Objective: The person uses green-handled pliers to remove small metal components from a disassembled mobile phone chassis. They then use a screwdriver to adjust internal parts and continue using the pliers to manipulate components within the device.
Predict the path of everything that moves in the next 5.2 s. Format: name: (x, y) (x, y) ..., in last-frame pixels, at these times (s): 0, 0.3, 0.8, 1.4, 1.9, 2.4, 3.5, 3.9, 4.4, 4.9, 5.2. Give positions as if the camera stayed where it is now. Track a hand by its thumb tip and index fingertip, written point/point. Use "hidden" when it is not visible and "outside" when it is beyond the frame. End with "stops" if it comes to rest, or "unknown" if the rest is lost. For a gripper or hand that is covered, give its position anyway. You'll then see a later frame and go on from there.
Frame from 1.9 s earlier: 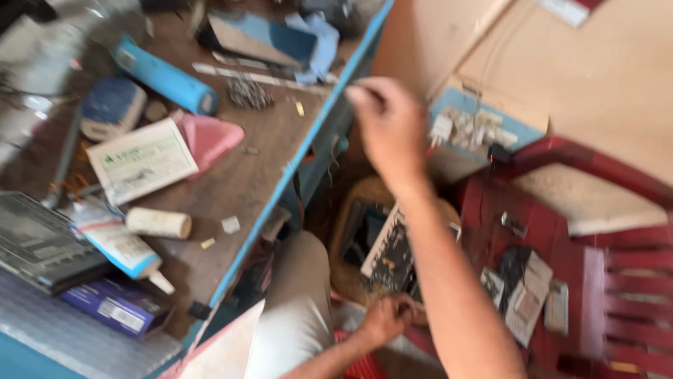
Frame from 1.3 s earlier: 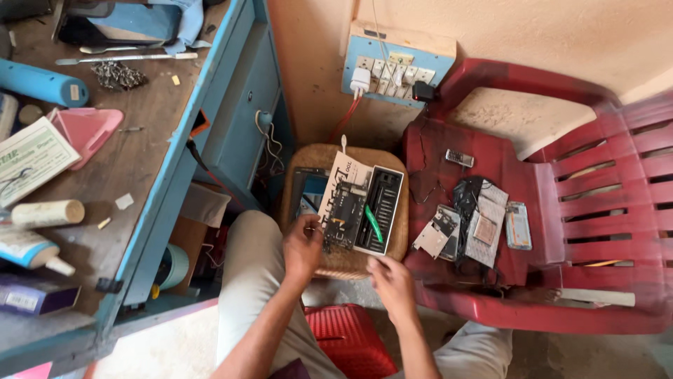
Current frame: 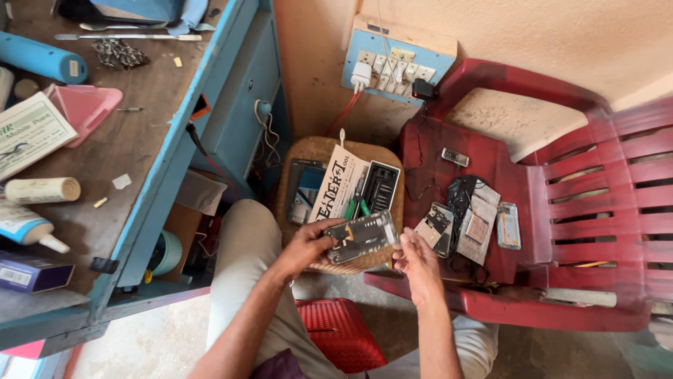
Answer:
black phone chassis: (360, 237) (354, 233) (298, 212) (321, 218) (328, 219) (333, 224) (339, 222) (325, 216) (316, 209) (320, 209) (323, 212)
green-handled pliers: (356, 206) (356, 206) (356, 206) (356, 206) (356, 206) (356, 206) (356, 206) (356, 206) (356, 201) (351, 269) (324, 282)
left hand: (335, 241)/(345, 222) (323, 214)/(328, 204) (291, 195)/(286, 188) (321, 217)/(315, 189) (325, 218)/(326, 195) (329, 221)/(334, 205) (319, 206)/(356, 207) (307, 197)/(346, 201) (296, 189)/(334, 188) (300, 189)/(336, 186) (303, 190)/(338, 187)
right hand: (404, 239)/(404, 231) (391, 253)/(386, 248) (351, 253)/(348, 250) (374, 231)/(370, 226) (365, 228)/(369, 223) (349, 242)/(355, 233) (346, 262)/(353, 248) (354, 257)/(357, 248) (369, 210)/(374, 203) (379, 269)/(368, 257) (350, 283)/(333, 270)

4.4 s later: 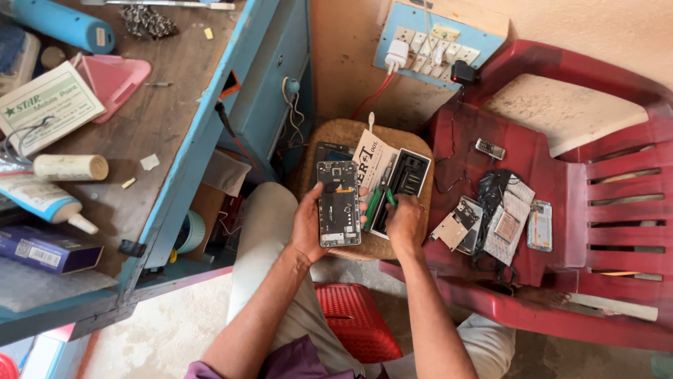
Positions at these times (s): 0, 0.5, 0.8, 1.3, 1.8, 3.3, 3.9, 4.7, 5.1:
black phone chassis: (339, 203) (343, 204) (346, 207) (350, 210) (351, 212) (350, 214) (353, 214) (350, 213) (346, 211)
green-handled pliers: (380, 197) (378, 273) (351, 287) (341, 289) (342, 287) stops
left hand: (318, 182)/(358, 182) (323, 181)/(362, 180) (326, 183)/(363, 182) (329, 184)/(369, 185) (331, 187)/(372, 192) (333, 187)/(373, 199) (335, 190)/(374, 200) (331, 190)/(368, 194) (328, 189)/(363, 190)
right hand: (390, 205)/(396, 199) (401, 271)/(389, 257) (371, 284)/(352, 268) (355, 272)/(330, 267) (353, 270)/(329, 270) (352, 271)/(331, 273) stops

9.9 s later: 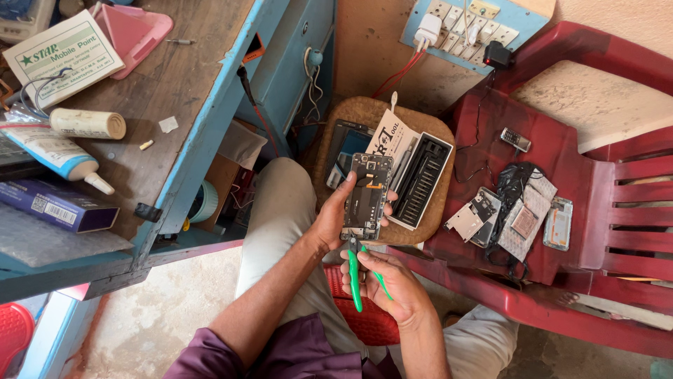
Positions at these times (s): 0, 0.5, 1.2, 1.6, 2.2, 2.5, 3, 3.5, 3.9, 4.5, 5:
left hand: (348, 172)/(386, 182) (350, 174)/(388, 191) (350, 174)/(389, 194) (350, 174)/(386, 190) (349, 170)/(387, 183) (356, 172)/(394, 186) (359, 174)/(396, 192) stops

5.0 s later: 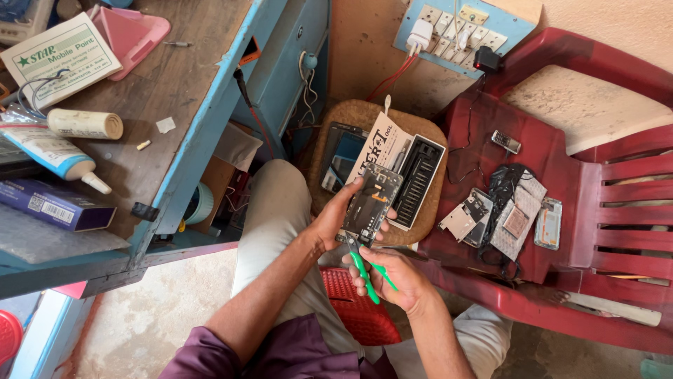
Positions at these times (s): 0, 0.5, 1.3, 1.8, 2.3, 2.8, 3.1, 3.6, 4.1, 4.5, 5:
black phone chassis: (370, 204) (365, 200) (357, 193) (357, 193) (356, 193) (355, 192) (362, 196) (366, 198) (366, 200) (365, 199) (337, 183)
green-handled pliers: (367, 266) (365, 273) (354, 267) (355, 267) (357, 266) (359, 264) (358, 270) (360, 270) (360, 271) (363, 269) (369, 245)
left hand: (357, 179)/(390, 195) (349, 172)/(385, 184) (332, 168)/(376, 175) (333, 168)/(377, 177) (334, 170)/(375, 175) (332, 170)/(376, 182) (342, 170)/(381, 182) (349, 171)/(386, 189) (350, 172)/(385, 189) (348, 172)/(384, 186) (312, 158)/(353, 167)
right hand: (364, 248)/(347, 261) (368, 253)/(347, 261) (361, 246)/(339, 254) (361, 245)/(341, 252) (360, 246)/(343, 251) (359, 245)/(342, 251) (361, 248)/(343, 254) (363, 248)/(345, 255) (364, 248)/(346, 256) (362, 250)/(345, 255) (378, 237)/(371, 230)

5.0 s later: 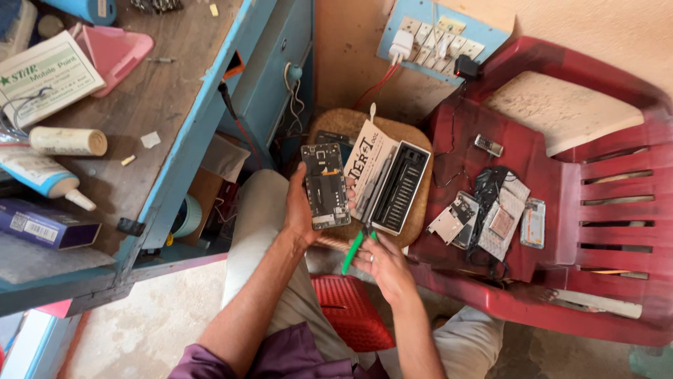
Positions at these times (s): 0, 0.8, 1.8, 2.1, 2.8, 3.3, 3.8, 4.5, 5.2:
black phone chassis: (326, 186) (336, 201) (348, 202) (345, 204) (350, 223) (348, 221) (350, 222) (348, 218) (342, 204)
green-handled pliers: (361, 246) (369, 189) stops
thin metal pry tool: hidden (202, 8) outside outside (268, 9) (289, 26) (294, 35) (316, 35) (312, 89)
clump of small screws: (156, 5) (156, 5) (156, 5) (156, 5) outside outside outside outside outside
left hand: (301, 163)/(342, 170) (314, 175)/(356, 188) (328, 178)/(367, 194) (326, 179)/(367, 200) (332, 180)/(357, 188) (333, 179)/(368, 189) (331, 184)/(351, 192) (332, 179)/(367, 190) (322, 177)/(361, 190)
right hand: (369, 238)/(362, 232) (386, 165)/(391, 156) outside outside outside outside outside outside (246, 2)/(233, 7)

